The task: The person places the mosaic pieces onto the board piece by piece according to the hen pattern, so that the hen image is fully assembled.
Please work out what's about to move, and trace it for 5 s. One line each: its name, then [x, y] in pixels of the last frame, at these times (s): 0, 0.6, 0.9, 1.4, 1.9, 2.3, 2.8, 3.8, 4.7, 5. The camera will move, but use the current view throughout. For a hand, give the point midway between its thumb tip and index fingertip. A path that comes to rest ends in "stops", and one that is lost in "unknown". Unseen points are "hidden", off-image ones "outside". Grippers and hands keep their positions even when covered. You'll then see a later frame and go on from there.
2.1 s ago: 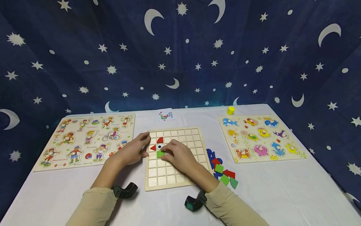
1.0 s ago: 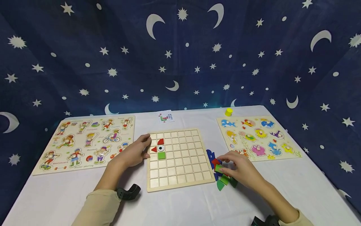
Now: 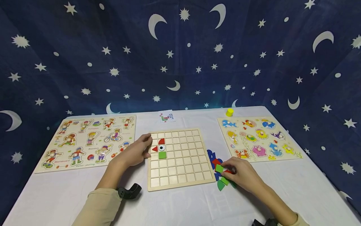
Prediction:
light green square tile: [219, 169] [207, 165] [186, 162] [165, 162] stops
right hand: [223, 171] [210, 168] [189, 164] [167, 163] [165, 162] [165, 163] [164, 163] [166, 158] [233, 184] [235, 184]

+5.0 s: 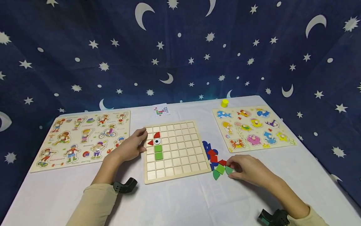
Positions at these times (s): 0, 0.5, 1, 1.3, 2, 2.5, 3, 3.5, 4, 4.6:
dark green quarter-circle tile: [228, 170] [220, 162] [167, 162] [161, 163] stops
right hand: [230, 174] [220, 166] [169, 162] [162, 163] [161, 164] [160, 166] [161, 165] [162, 164] [196, 151] [207, 148]

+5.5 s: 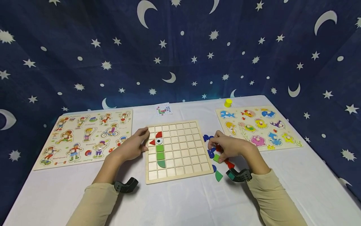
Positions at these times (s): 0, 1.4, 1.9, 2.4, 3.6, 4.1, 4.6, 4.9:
light green square tile: [217, 158] [213, 149] [214, 152] [214, 152] [172, 161] [171, 162] stops
right hand: [214, 156] [215, 152] [216, 154] [216, 154] [173, 161] [171, 162] stops

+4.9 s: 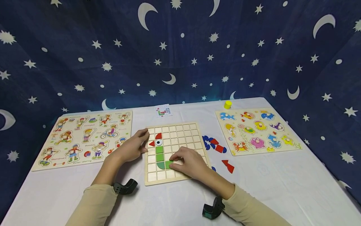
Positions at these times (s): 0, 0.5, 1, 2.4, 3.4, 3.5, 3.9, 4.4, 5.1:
dark green quarter-circle tile: [218, 178] [218, 178] [218, 175] [213, 157] [184, 156] [182, 158] [178, 161] [177, 163] [177, 163]
right hand: [170, 165] [195, 164] [209, 160] [215, 160] [186, 156] [184, 158] [181, 160] [180, 162] [180, 164]

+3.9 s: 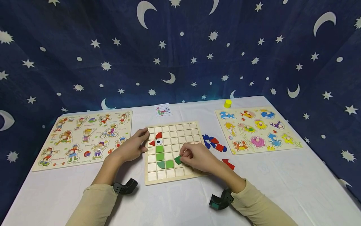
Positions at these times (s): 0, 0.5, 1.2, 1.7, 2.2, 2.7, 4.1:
red triangle tile: [226, 161] [226, 161] [226, 161] [226, 161] [226, 161] [226, 161] [214, 154]
right hand: [181, 159] [180, 161] [180, 163] [180, 164] [201, 149] [219, 149] [216, 157]

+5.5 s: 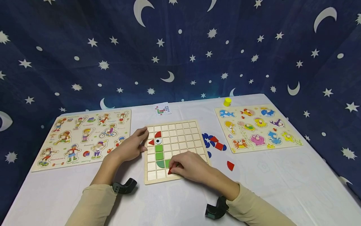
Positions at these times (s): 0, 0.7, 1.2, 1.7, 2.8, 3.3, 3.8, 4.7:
right hand: [170, 171] [169, 174] [170, 175] [195, 151] [219, 147] [215, 141] stops

